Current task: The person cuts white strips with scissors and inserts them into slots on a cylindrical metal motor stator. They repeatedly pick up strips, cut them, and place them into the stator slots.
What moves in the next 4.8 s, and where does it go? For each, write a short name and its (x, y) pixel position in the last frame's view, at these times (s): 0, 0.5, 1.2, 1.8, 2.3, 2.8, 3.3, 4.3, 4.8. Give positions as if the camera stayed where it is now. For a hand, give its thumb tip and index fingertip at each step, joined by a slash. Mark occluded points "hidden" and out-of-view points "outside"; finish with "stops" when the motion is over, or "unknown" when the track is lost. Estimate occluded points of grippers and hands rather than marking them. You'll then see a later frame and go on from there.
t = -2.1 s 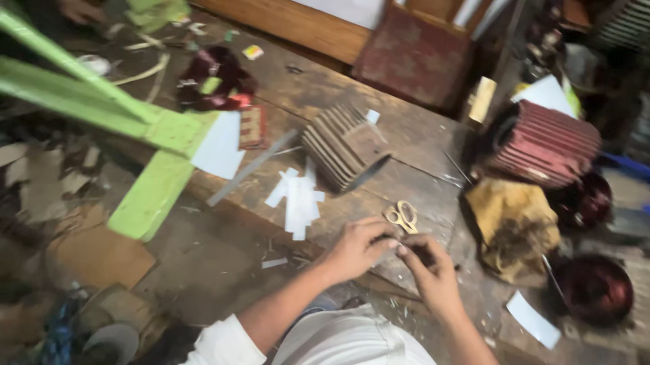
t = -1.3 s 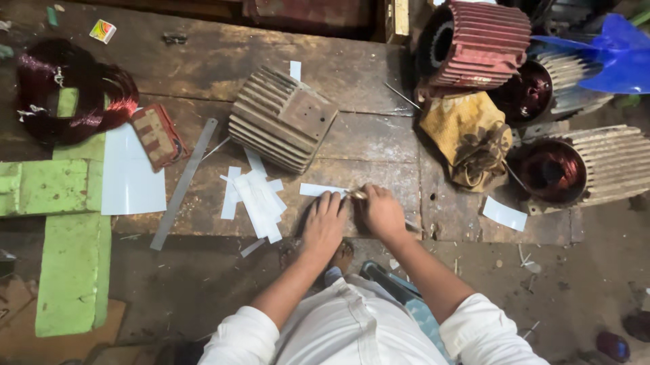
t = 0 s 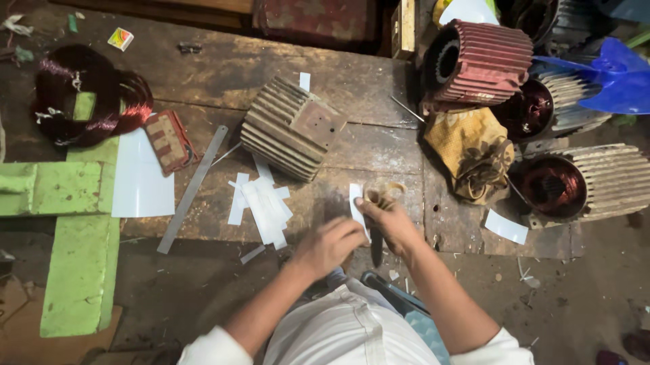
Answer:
brass-handled scissors: (378, 215) (382, 205) (358, 208) (352, 222) (382, 185) (385, 191) stops
white insulation strip: (357, 208) (342, 207) (324, 207) (322, 209) (326, 205) (331, 201) (329, 186) (325, 159) hidden
left hand: (357, 242)/(361, 238) (353, 201)/(354, 194) (339, 239)/(344, 216) (336, 239)/(342, 221) (339, 214)/(347, 201) (321, 198)/(319, 195) (274, 209)/(264, 198) (251, 219)/(242, 208) (259, 154)/(226, 136)
right hand: (360, 200)/(359, 202) (367, 205)/(375, 199) (353, 209)/(356, 194) (358, 218)/(353, 204) (374, 198)/(390, 174) (338, 214)/(339, 192) (318, 153)/(321, 147) (322, 166)/(328, 155) (319, 159)/(321, 144)

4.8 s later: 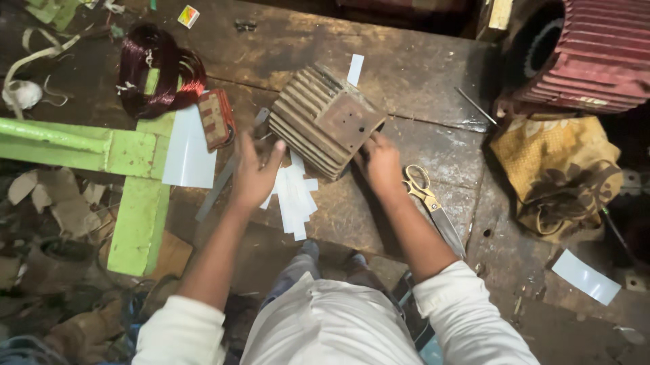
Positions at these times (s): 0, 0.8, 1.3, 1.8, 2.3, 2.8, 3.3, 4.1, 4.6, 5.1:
grey-brown finned motor stator: (326, 120) (321, 123) (330, 128) (320, 135) stops
white insulation strip: hidden hidden hidden hidden hidden hidden (354, 238) (354, 249) (339, 301) (331, 274)
left hand: (285, 142)/(257, 120) (288, 135)/(288, 122) (305, 158)/(315, 133) (279, 196)/(275, 180) (288, 195)/(276, 178) (276, 180)/(269, 165) (351, 243)/(344, 223) (348, 242)/(352, 237) (341, 265)/(345, 258) (322, 271)/(324, 259)
right hand: (355, 152)/(360, 136) (369, 157)/(363, 155) (381, 167)/(376, 155) (358, 193)/(355, 185) (384, 223)/(377, 212) (407, 234)/(399, 221) (366, 241)/(368, 227) (353, 263)/(360, 256) (350, 290)/(355, 286) (337, 277)/(345, 277)

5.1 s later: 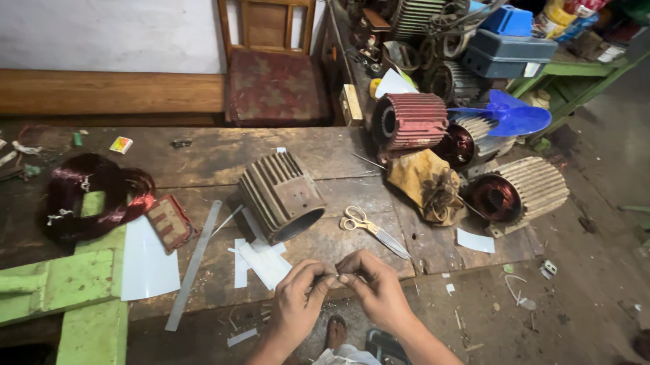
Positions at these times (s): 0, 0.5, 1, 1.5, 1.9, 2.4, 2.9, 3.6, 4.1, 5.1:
brass-handled scissors: (372, 228) (372, 228) (372, 228) (372, 228) (372, 228) (365, 232) (355, 241) (369, 237) (376, 228) (351, 253)
white insulation strip: (336, 278) (336, 280) (338, 279) (341, 290) (354, 261) (324, 245) (324, 244) (343, 244) (358, 244) (321, 252)
left hand: (330, 277)/(327, 270) (323, 288)/(317, 262) (330, 278)/(332, 273) (338, 270)/(334, 266) (347, 258)/(344, 250) (343, 264)/(344, 249) (343, 267)/(345, 244) (348, 254)/(354, 243) (356, 235)/(343, 236) (353, 269)/(343, 253)
right hand: (341, 279)/(346, 276) (348, 274)/(350, 265) (347, 290)/(348, 278) (351, 274)/(353, 271) (355, 261)/(357, 260) (359, 233)/(361, 227) (349, 240)/(352, 236) (351, 237)/(349, 246) (356, 237)/(357, 236) (348, 248)/(348, 238)

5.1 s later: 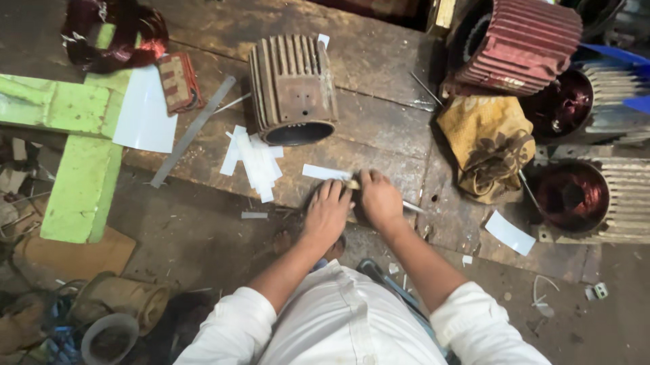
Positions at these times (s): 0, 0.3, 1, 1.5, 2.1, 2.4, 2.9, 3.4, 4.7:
brass-handled scissors: (357, 187) (365, 174) (380, 162) stops
white insulation strip: (326, 173) (327, 173) (315, 175) (304, 177) (296, 145) (292, 146) (286, 147) (280, 148) hidden
left hand: (353, 204)/(350, 183) (348, 203)/(349, 183) (344, 184)/(355, 173) (298, 169)/(298, 162) (243, 142)/(245, 133) (235, 137)/(238, 130) (211, 142)/(213, 134) (219, 132)/(220, 124) (258, 46)/(256, 50)
right hand: (358, 180)/(364, 170) (358, 175)/(365, 170) (374, 166)/(390, 150) (305, 189)/(310, 168) (297, 144)/(302, 141) (286, 142)/(289, 137) (279, 142)/(282, 135) (276, 147)/(286, 142) (284, 141)/(297, 135)

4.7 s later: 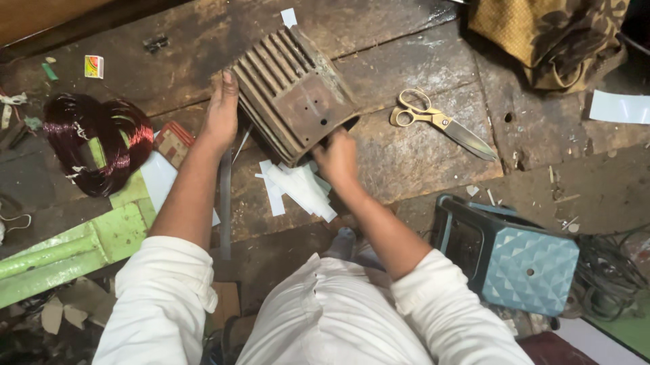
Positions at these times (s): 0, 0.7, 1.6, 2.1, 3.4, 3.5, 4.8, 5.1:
white insulation strip: hidden hidden (377, 165) (409, 172) (433, 171) (430, 176) hidden (369, 146)
left hand: (229, 67)/(228, 68) (241, 126)/(228, 119) (368, 172)/(366, 159) (409, 155)/(405, 145) (428, 183)/(423, 172) (422, 186)/(419, 175) (406, 140)/(404, 131) (400, 173)/(399, 159)
right hand: (310, 143)/(319, 129) (351, 221)/(329, 209) (386, 170)/(385, 162) (415, 148)/(419, 142) (449, 172)/(446, 161) (446, 180)/(442, 169) (415, 129)/(428, 106) (422, 136)/(429, 108)

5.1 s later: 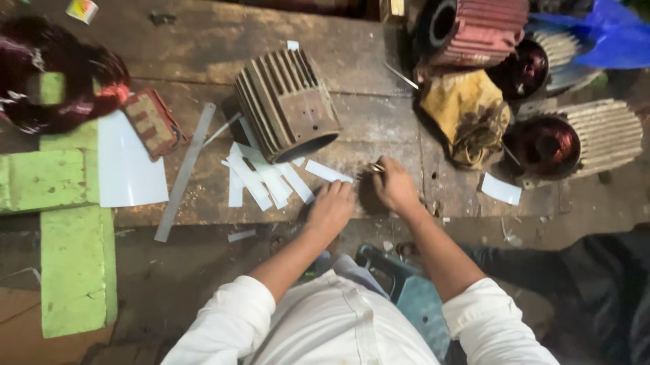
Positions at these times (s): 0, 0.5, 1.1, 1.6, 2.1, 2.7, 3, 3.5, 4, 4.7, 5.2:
brass-handled scissors: (380, 170) (368, 177) (378, 172) (406, 188) (375, 178) (359, 197) (370, 165) (383, 167) stops
white insulation strip: (328, 172) (328, 177) (317, 180) (365, 181) (318, 173) (325, 180) (320, 178) (330, 180) (311, 173) (292, 166) hidden
left hand: (348, 202)/(349, 190) (344, 208)/(348, 185) (350, 193)/(361, 182) (368, 196)/(362, 187) (350, 188)/(351, 181) (340, 211)/(345, 196) (342, 204)/(348, 195) (325, 180)/(322, 171) (253, 177)/(248, 169) (251, 176)/(242, 153) (262, 175)/(249, 144)
right hand: (371, 176)/(380, 156) (360, 176)/(364, 170) (368, 169)/(372, 164) (375, 185)/(377, 179) (369, 178)/(378, 167) (360, 194)/(357, 183) (359, 166)/(367, 158) (330, 196)/(338, 171) (273, 162)/(271, 158) (267, 162)/(267, 155) (271, 155)/(277, 148)

